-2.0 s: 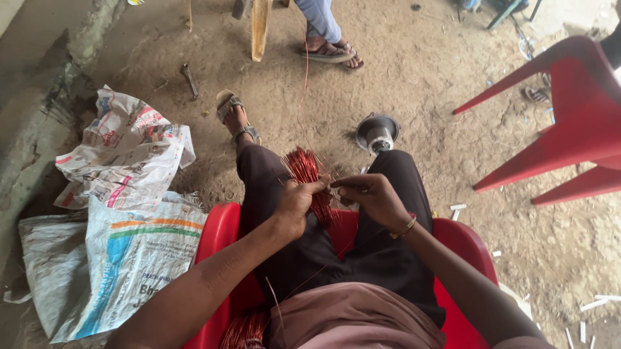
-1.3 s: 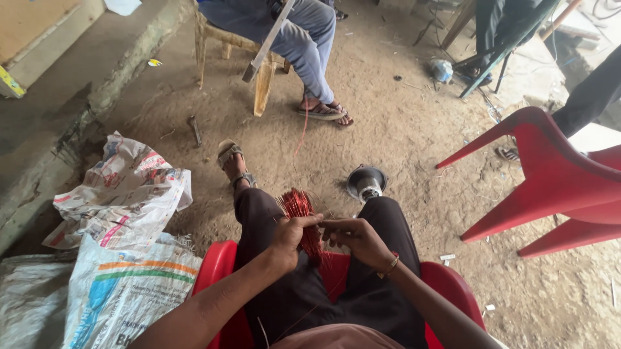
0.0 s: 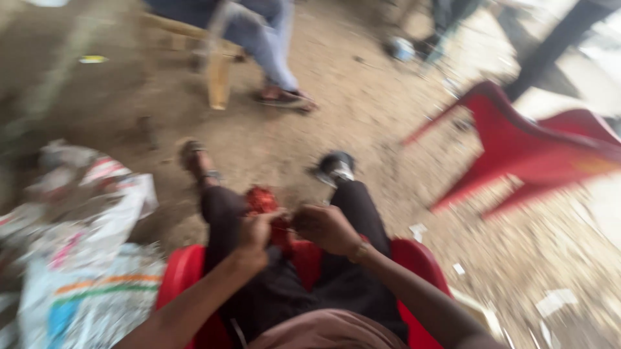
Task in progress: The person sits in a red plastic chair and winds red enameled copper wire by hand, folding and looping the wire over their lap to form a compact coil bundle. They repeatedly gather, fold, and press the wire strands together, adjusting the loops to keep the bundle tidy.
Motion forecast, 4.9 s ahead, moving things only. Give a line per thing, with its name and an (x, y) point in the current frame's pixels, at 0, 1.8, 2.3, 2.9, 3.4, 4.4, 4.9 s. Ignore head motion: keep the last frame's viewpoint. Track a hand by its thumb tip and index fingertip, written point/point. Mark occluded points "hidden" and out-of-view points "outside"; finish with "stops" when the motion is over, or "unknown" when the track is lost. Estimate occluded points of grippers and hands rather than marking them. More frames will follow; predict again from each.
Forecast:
red copper wire coil: (268, 213) (279, 208) (271, 222) (269, 218) (269, 219) (256, 214) (243, 206)
left hand: (280, 211)/(284, 212) (299, 202)/(298, 204) (278, 214)/(281, 212) (273, 208)/(281, 210) (258, 201)/(262, 205) (215, 182)/(236, 199) (194, 174)/(218, 192)
right hand: (300, 231)/(295, 223) (314, 230)/(309, 230) (297, 233)/(298, 231) (297, 233)/(295, 226) (293, 232)/(290, 228) (260, 262)/(253, 286) (269, 283)/(269, 276)

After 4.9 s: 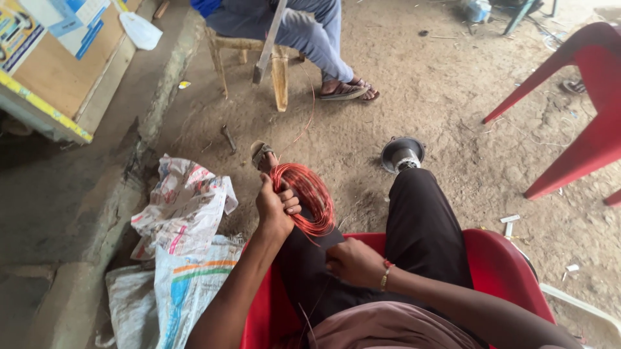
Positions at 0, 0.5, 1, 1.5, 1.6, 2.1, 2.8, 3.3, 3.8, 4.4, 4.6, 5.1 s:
red copper wire coil: (303, 199) (310, 198) (312, 198) (310, 195) (312, 196) (321, 196) (330, 197) (324, 197) (313, 192) (336, 191) stops
left hand: (261, 174)/(281, 187) (273, 174)/(289, 186) (283, 171)/(295, 186) (291, 168)/(299, 182) (292, 168)/(301, 182) (306, 173)/(314, 188) (310, 182)/(317, 199) (306, 184)/(315, 198) (312, 191)/(321, 196) (341, 189)/(349, 201) stops
right hand: (330, 267)/(329, 261) (293, 265)/(303, 262) (305, 256)/(306, 250) (311, 239)/(308, 225) (310, 237)/(306, 220) (319, 239)/(317, 223) (326, 241)/(324, 233) (324, 233)/(337, 218) (328, 231)/(329, 209) (339, 219)/(332, 212) (339, 217)/(332, 208) (340, 216)/(336, 214)

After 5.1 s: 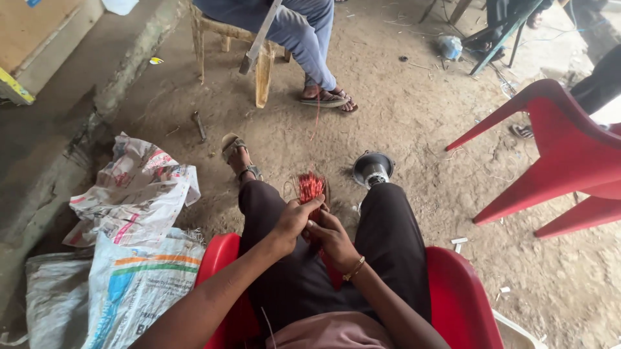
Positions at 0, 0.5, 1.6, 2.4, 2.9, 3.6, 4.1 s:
red copper wire coil: (312, 200) (312, 203) (308, 213) (295, 213) (297, 215) (296, 217) (295, 211)
left hand: (320, 197)/(324, 210) (328, 205)/(321, 220) (315, 218)/(329, 220) (298, 207)/(310, 214) (296, 205)/(303, 216) (295, 205)/(303, 217) (298, 208)/(312, 205)
right hand: (310, 222)/(307, 220) (309, 225)/(306, 221) (304, 243)/(298, 240) (338, 203)/(334, 208) (323, 212)/(323, 216) (327, 208)/(322, 212) (306, 235)/(300, 224)

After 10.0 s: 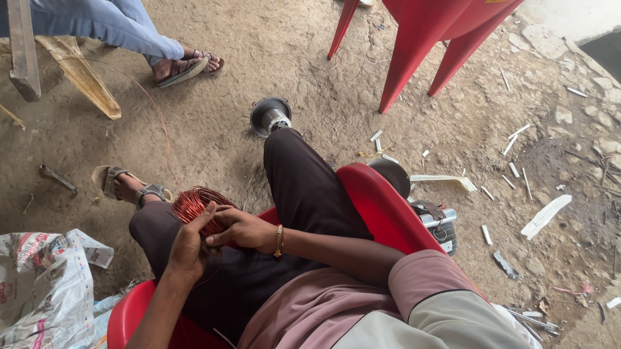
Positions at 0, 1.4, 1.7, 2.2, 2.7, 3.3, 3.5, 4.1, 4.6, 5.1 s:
red copper wire coil: (205, 212) (204, 211) (204, 211) (204, 211) (204, 212) (204, 213) (204, 213) (206, 214) (204, 211) (191, 209)

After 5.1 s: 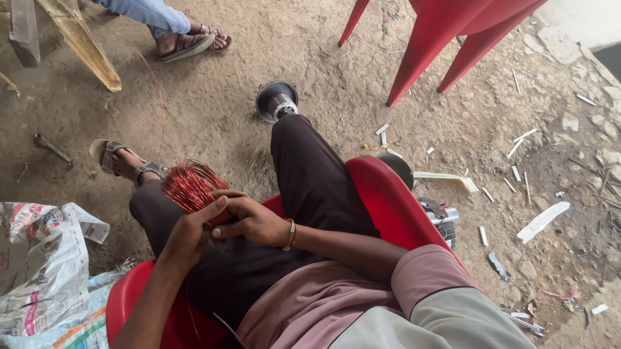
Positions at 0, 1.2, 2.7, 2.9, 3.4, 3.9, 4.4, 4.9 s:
left hand: (218, 199)/(231, 205) (218, 203)/(231, 203) (229, 200)/(236, 193) (228, 200)/(236, 194) (227, 201)/(235, 193) (228, 202)/(237, 195) (231, 198)/(244, 196) (229, 200)/(244, 201)
right hand: (216, 233)/(212, 229) (219, 232)/(207, 216) (223, 235)/(214, 220) (224, 234)/(214, 214) (226, 230)/(213, 212) (227, 228)/(216, 209) (230, 222)/(215, 204) (226, 223)/(215, 212)

